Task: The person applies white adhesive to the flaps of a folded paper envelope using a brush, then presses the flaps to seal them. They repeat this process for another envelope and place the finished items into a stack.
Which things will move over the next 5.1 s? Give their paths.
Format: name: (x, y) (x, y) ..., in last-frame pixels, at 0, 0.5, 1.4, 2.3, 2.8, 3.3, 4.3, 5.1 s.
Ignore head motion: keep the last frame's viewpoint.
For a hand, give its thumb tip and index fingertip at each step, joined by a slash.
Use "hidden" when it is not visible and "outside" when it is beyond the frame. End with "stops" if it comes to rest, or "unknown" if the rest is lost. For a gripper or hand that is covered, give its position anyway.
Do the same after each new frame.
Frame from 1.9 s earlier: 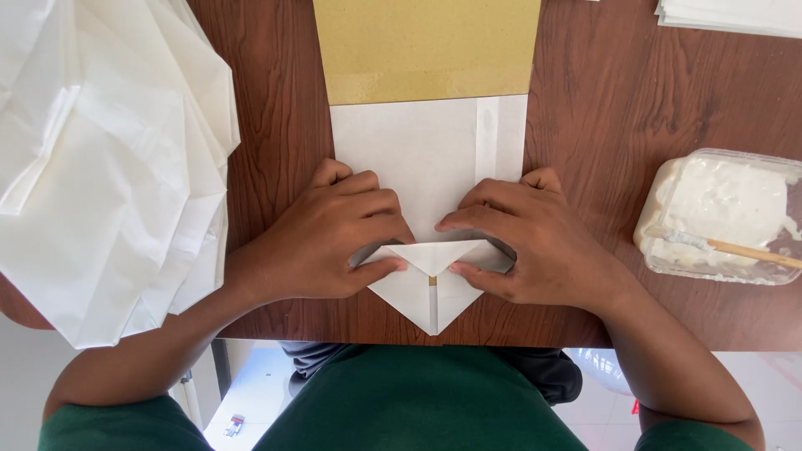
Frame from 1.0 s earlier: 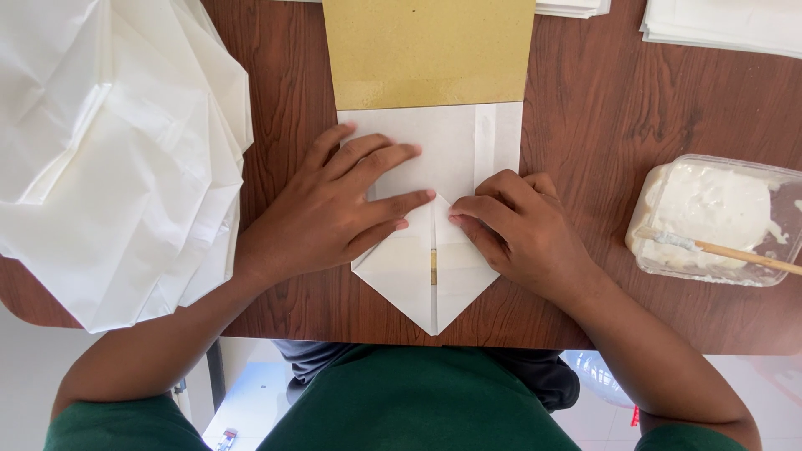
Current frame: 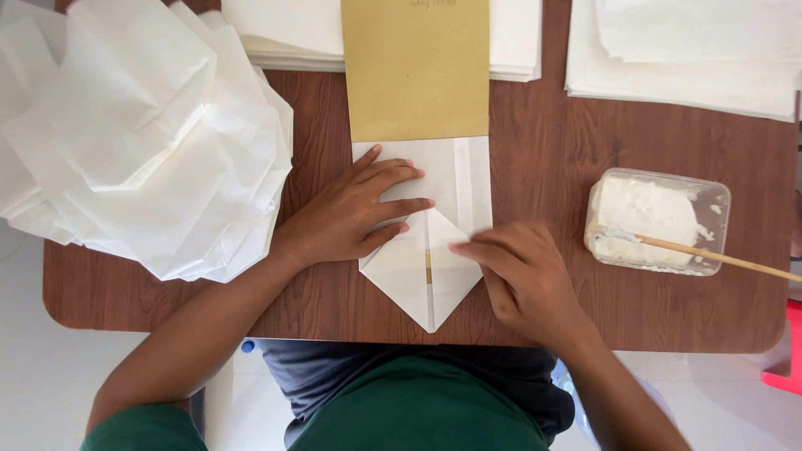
white paper envelope with tan cardboard insert: (424, 200) (442, 204) stops
wooden-handled glue brush: (704, 253) (704, 253) outside outside outside (743, 275) (608, 218) (552, 281)
left hand: (404, 227)/(427, 209) (417, 240)/(440, 209) (442, 242)/(457, 215) (434, 233)/(440, 210) (434, 232)/(440, 208) (443, 227)/(456, 206) (422, 261)/(449, 208) (419, 273)/(448, 207)
right hand: (485, 253)/(454, 247) (742, 318)/(711, 307) outside outside outside outside (678, 200)/(642, 205) (640, 326)/(622, 290)

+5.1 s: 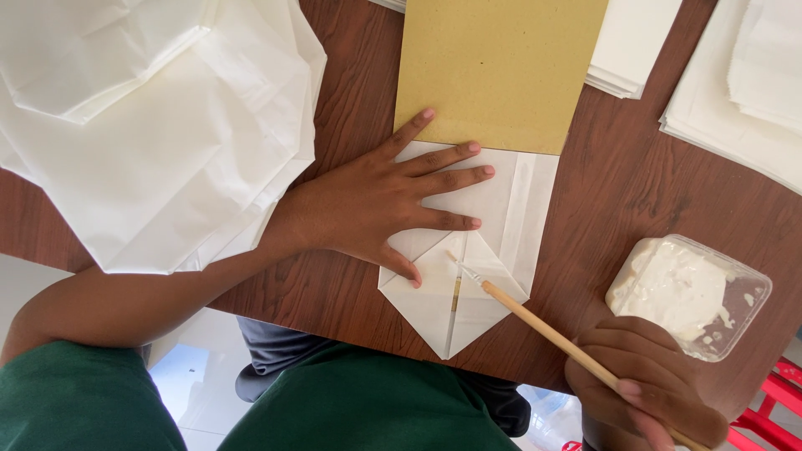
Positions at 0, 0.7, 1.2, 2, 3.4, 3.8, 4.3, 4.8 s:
wooden-handled glue brush: (570, 348) (570, 350) (583, 358) (582, 360) (609, 351) (611, 358) (605, 351) (602, 359)
right hand: outside/(652, 396) (638, 435)/(612, 379) (653, 428)/(616, 372) (633, 427)/(609, 376) (682, 430)/(644, 368) (671, 429)/(647, 373) (673, 440)/(655, 381) outside/(668, 406)

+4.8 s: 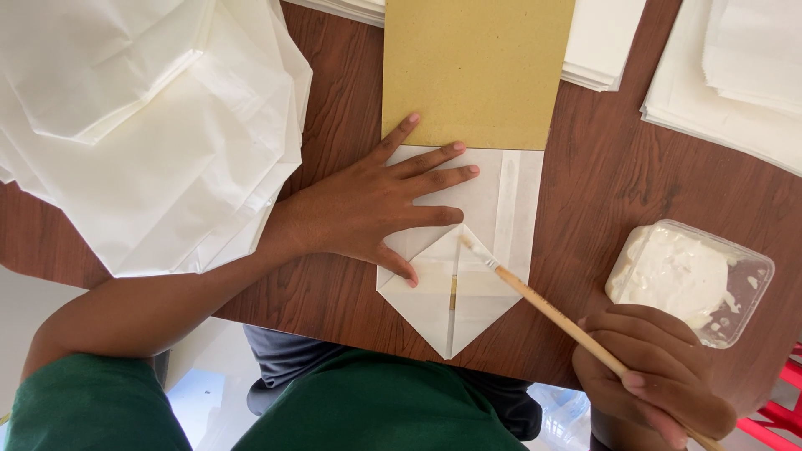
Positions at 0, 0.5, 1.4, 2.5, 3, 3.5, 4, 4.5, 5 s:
wooden-handled glue brush: (591, 346) (585, 342) (623, 333) (628, 301) (618, 303) (616, 316) (630, 327) (634, 318) (641, 280)
right hand: outside/(659, 388) (639, 412)/(609, 364) (694, 389)/(641, 343) (710, 338)/(644, 307) (679, 322)/(645, 302) (666, 338)/(622, 311) (727, 383)/(689, 347) (746, 383)/(694, 340) (729, 289)/(674, 277)

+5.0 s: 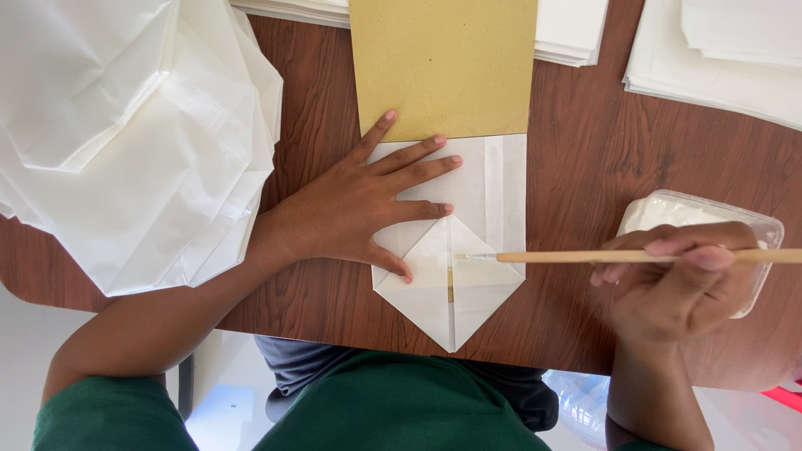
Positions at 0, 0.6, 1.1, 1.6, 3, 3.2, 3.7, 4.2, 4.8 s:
white paper envelope with tan cardboard insert: (446, 200) (446, 200) (446, 200) (446, 200) (446, 200) (446, 200) (446, 200) (446, 200) (432, 208)
wooden-handled glue brush: (633, 256) (638, 280) (632, 276) (619, 328) (642, 315) (653, 324) (740, 263) outside (727, 270)
left hand: (413, 278)/(450, 209) (413, 277)/(450, 208) (413, 278)/(449, 209) (415, 279)/(449, 210) (411, 291)/(453, 213) (411, 291)/(450, 211) (411, 297)/(452, 210) (417, 288)/(424, 251) (406, 263)/(396, 268)
right hand: (721, 256)/(667, 249) (715, 323)/(687, 288) (709, 294)/(668, 276) (662, 371)/(606, 328) (718, 367)/(660, 322) (695, 362)/(629, 318) outside outside outside/(774, 333)

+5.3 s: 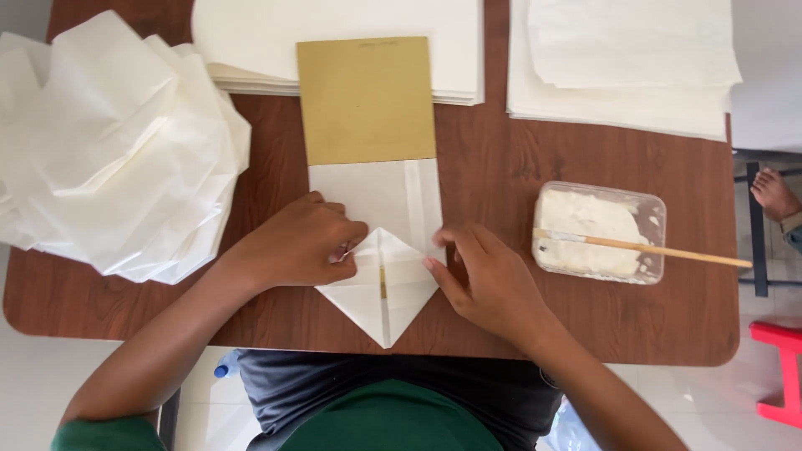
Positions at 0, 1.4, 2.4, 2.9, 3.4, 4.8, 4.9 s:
left hand: (351, 261)/(341, 260) (346, 253)/(343, 251) (348, 257)/(356, 258) (346, 260)/(351, 261) (360, 273)/(354, 264) (360, 280)/(352, 260) (359, 284)/(358, 252)
right hand: (433, 260)/(439, 239) (403, 252)/(404, 244) (404, 257)/(392, 238) (409, 251)/(392, 240) (391, 267)/(388, 247) (380, 278)/(390, 253) (388, 272)/(396, 241)

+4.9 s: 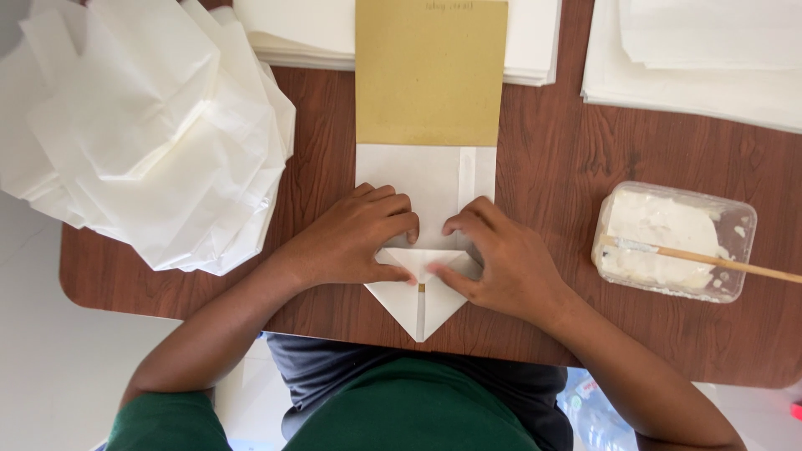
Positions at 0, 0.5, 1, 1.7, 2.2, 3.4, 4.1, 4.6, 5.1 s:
white paper envelope with tan cardboard insert: (425, 213) (423, 214) (430, 179) stops
wooden-handled glue brush: (708, 259) (708, 259) (708, 259) (708, 259) (704, 249) outside (781, 331) (725, 312) (510, 357)
left hand: (407, 278)/(407, 245) (417, 202)/(378, 133) (407, 177)/(395, 114) (426, 220)/(431, 167) (429, 216)/(434, 165) (434, 212)/(433, 161) (419, 218)/(431, 195) (413, 252)/(437, 231) (413, 249)/(445, 229)
right hand: (437, 269)/(448, 237) (464, 239)/(487, 184) (477, 232)/(493, 163) (768, 356)/(737, 332) (758, 251)/(734, 270) outside unknown

